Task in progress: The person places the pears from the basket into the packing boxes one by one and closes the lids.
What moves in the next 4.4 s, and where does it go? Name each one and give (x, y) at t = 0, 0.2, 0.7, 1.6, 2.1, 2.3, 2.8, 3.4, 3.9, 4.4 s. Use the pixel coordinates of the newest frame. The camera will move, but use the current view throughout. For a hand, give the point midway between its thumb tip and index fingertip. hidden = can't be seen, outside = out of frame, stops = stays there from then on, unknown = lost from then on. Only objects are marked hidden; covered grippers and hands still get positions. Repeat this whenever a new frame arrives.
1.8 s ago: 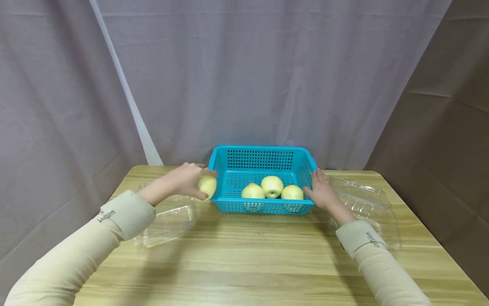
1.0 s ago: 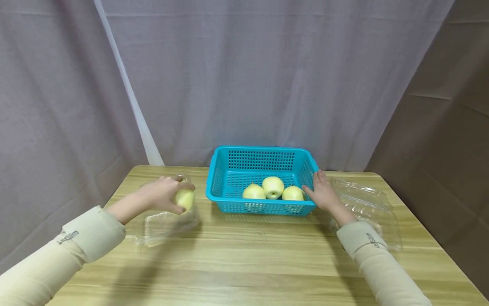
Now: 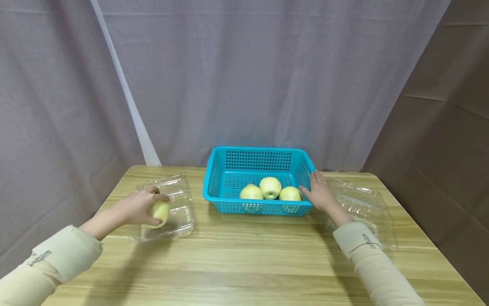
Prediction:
left hand: (175, 211) (171, 213) (172, 216) (173, 221) (173, 222) (173, 222) (175, 219) (177, 216) (178, 214) (194, 202)

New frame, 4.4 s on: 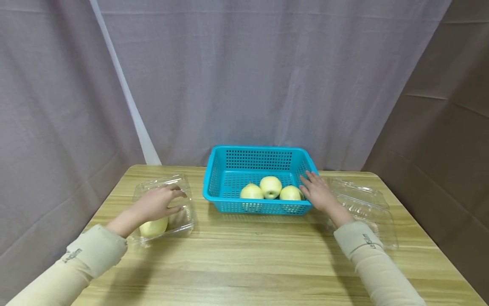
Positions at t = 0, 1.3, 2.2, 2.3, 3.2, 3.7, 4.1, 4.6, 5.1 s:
left hand: (194, 202) (248, 189) (267, 192) (267, 192) (272, 192) (270, 191) stops

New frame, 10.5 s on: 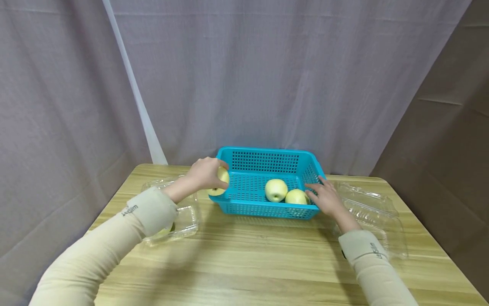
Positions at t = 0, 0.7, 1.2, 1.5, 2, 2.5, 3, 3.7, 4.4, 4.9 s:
pale yellow pear: (218, 182) (203, 184) (197, 187) (191, 191) (186, 197) (183, 201) (182, 204) (184, 210) (185, 216) (185, 216)
left hand: (237, 176) (222, 178) (216, 182) (211, 186) (205, 191) (203, 196) (202, 200) (203, 206) (203, 213) (204, 213)

